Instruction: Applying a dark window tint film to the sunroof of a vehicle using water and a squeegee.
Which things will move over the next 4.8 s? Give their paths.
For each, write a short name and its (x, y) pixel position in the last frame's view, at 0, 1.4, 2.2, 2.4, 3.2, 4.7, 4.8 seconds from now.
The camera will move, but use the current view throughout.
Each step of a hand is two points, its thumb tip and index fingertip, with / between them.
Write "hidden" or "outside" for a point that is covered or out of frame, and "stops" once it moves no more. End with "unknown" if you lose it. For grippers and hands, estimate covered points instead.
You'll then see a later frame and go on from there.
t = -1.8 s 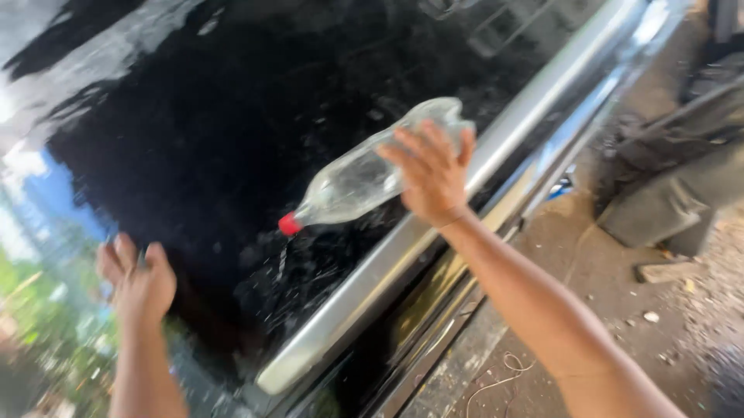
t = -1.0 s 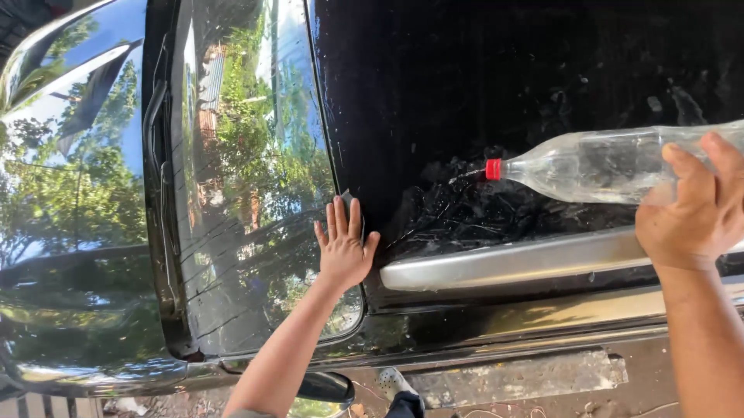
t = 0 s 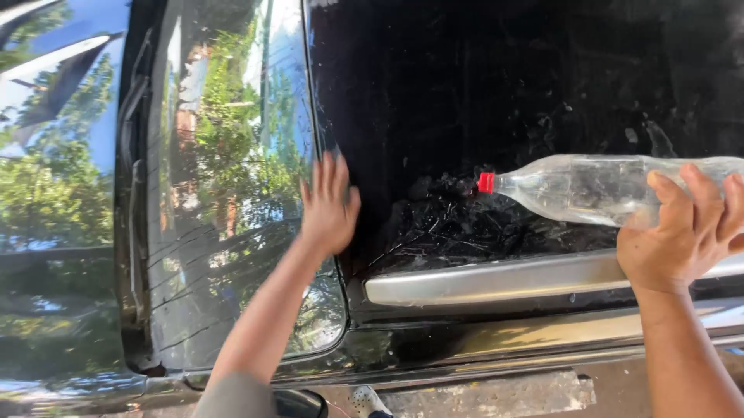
clear plastic bottle with red cap: (616, 190) (604, 216) (673, 177) outside outside stops
small dark gray sanding pad: (332, 167) (372, 130) (370, 199) (372, 203) (364, 196) (362, 237) (369, 176)
left hand: (355, 191)/(339, 157) (400, 142)/(379, 112) (387, 215)/(375, 181) (390, 219)/(379, 184) (385, 211)/(370, 176) (376, 263)/(378, 224) (388, 197)/(385, 159)
right hand: (659, 231)/(651, 205) (649, 239)/(649, 205) (635, 226)/(736, 202) (674, 208)/outside (590, 241)/(607, 240) (603, 248)/(597, 263) (603, 247)/(596, 263)

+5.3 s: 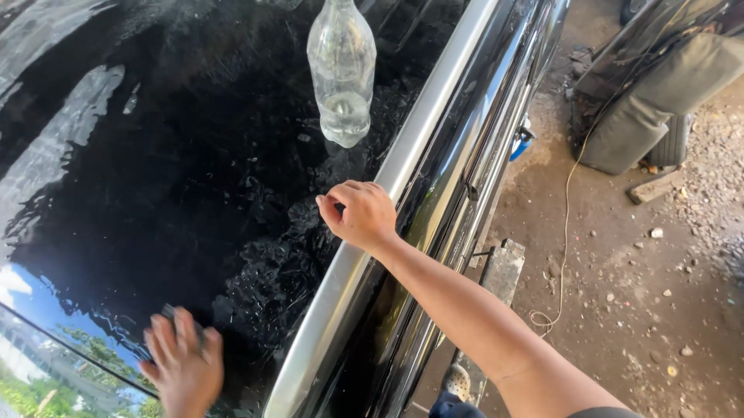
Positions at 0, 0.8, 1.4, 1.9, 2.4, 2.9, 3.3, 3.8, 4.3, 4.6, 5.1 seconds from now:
small dark gray sanding pad: (178, 325) (180, 323) (201, 315) (181, 296) (114, 307) (58, 315) (156, 314) (255, 359) outside outside outside
left hand: (211, 329)/(177, 306) (206, 322)/(173, 304) (235, 325)/(205, 305) (213, 298)/(181, 281) (147, 297)/(112, 291) (89, 291)/(56, 292) (198, 318)/(160, 297) (276, 360)/(250, 343) outside outside outside
right hand: (320, 197)/(332, 208) (325, 189)/(337, 200) (327, 182)/(342, 190) (344, 175)/(351, 180) (341, 173)/(348, 179) (331, 171)/(341, 177) (331, 169)/(342, 175) (346, 163)/(354, 166) outside outside outside

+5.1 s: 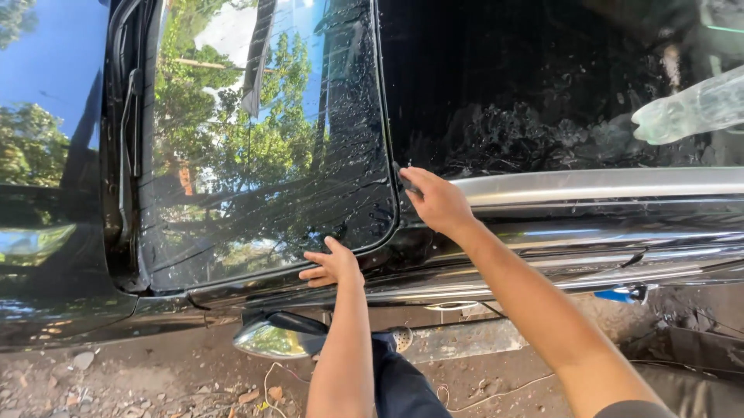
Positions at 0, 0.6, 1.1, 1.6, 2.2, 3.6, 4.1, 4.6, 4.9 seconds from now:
small dark gray sanding pad: (408, 181) (416, 182) (420, 117) (406, 136) (390, 203) (415, 262) (419, 275) (364, 205) (371, 221)
left hand: (328, 238)/(306, 254) (325, 235)/(303, 254) (325, 234)/(301, 254) (324, 233)/(301, 254) (322, 231)/(299, 252) (372, 260)/(370, 250) (411, 284)/(403, 274) (360, 218)/(364, 179) (385, 231)/(372, 205)
right hand: (410, 189)/(407, 166) (419, 200)/(410, 178) (422, 152)/(410, 131) (411, 160)/(401, 137) (395, 227)/(390, 197) (422, 263)/(417, 256) (447, 270)/(448, 266) (507, 220)/(530, 253) (507, 224)/(533, 259)

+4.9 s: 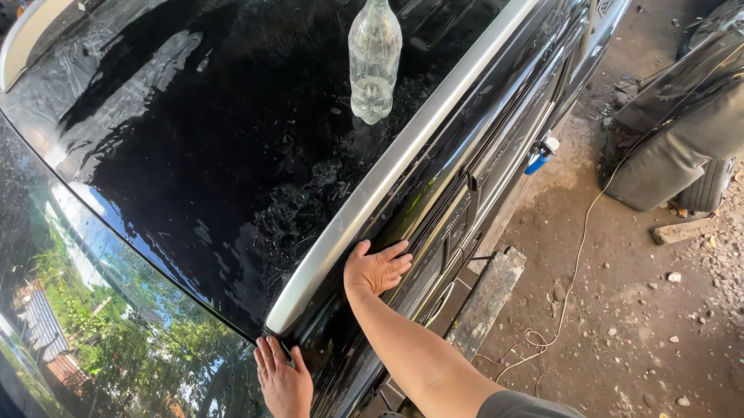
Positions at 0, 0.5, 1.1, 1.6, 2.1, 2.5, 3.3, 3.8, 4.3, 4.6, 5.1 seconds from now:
small dark gray sanding pad: (277, 351) (264, 349) (232, 318) (246, 330) (265, 348) (261, 325) (254, 310) (255, 325) (262, 334) (217, 277) (215, 260)
left hand: (293, 345)/(268, 338) (281, 365)/(261, 335) (247, 326)/(229, 301) (265, 337)/(242, 321) (280, 346)/(258, 325) (281, 342)/(259, 313) (271, 322)/(247, 301) (277, 339)/(255, 313) (281, 336)/(262, 314) (241, 279)/(218, 263) (243, 263)/(212, 247)
right hand: (365, 243)/(408, 244) (367, 242)/(408, 242) (364, 242)/(406, 239) (323, 264)/(332, 235) (295, 303)/(282, 280) (298, 283)/(288, 266) (303, 285)/(290, 268) (300, 286)/(288, 268) (300, 289)/(288, 270) stops

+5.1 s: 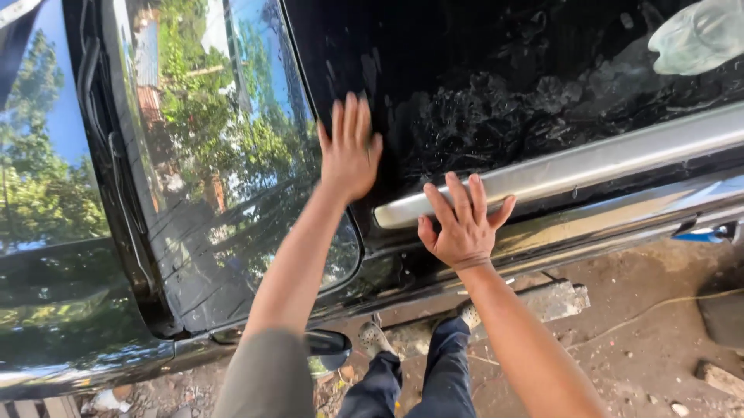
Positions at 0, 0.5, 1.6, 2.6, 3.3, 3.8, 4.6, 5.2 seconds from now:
clear plastic bottle with red cap: (700, 37) (700, 37) (700, 37) (700, 37) (700, 37) (659, 4) (517, 77) (589, 74)
small dark gray sanding pad: (356, 116) (354, 143) (348, 168) (353, 125) (343, 133) (341, 132) (354, 92) (381, 95)
left hand: (379, 139)/(362, 100) (373, 171)/(360, 133) (363, 183)/(360, 149) (368, 138)/(355, 108) (360, 149)/(344, 119) (357, 148)/(342, 119) (374, 108)/(353, 75) (401, 120)/(386, 83)
right hand: (424, 214)/(429, 188) (424, 213)/(429, 186) (420, 220)/(426, 194) (409, 227)/(415, 198) (684, 83)/outside (639, 60)/outside (510, 92)/(493, 58) (576, 95)/(549, 64)

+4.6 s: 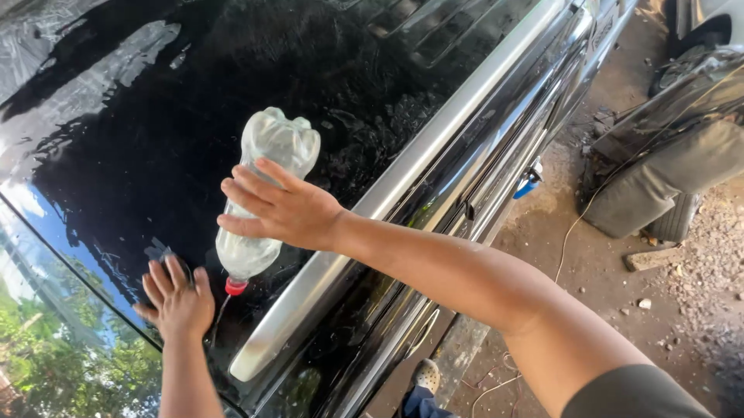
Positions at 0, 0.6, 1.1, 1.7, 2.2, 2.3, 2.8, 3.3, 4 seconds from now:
clear plastic bottle with red cap: (265, 197) (306, 169) (320, 171) (353, 99) (373, 115) stops
small dark gray sanding pad: (172, 269) (196, 258) (177, 277) (154, 270) (202, 308) (168, 277) (174, 257) (135, 270) (177, 245)
left hand: (198, 270)/(166, 256) (225, 264)/(195, 245) (206, 276)/(171, 262) (184, 272)/(147, 255) (224, 318)/(199, 291) (199, 286)/(170, 265) (199, 273)/(179, 245) (163, 271)/(137, 253) (208, 261)/(179, 236)
right hand: (255, 219)/(216, 214) (303, 190)/(268, 185) (346, 173)/(304, 161) (333, 154)/(383, 94) (334, 195)/(342, 192) (332, 205)/(341, 210) (344, 188)/(352, 201) (347, 186)/(354, 199) (349, 185)/(356, 194)

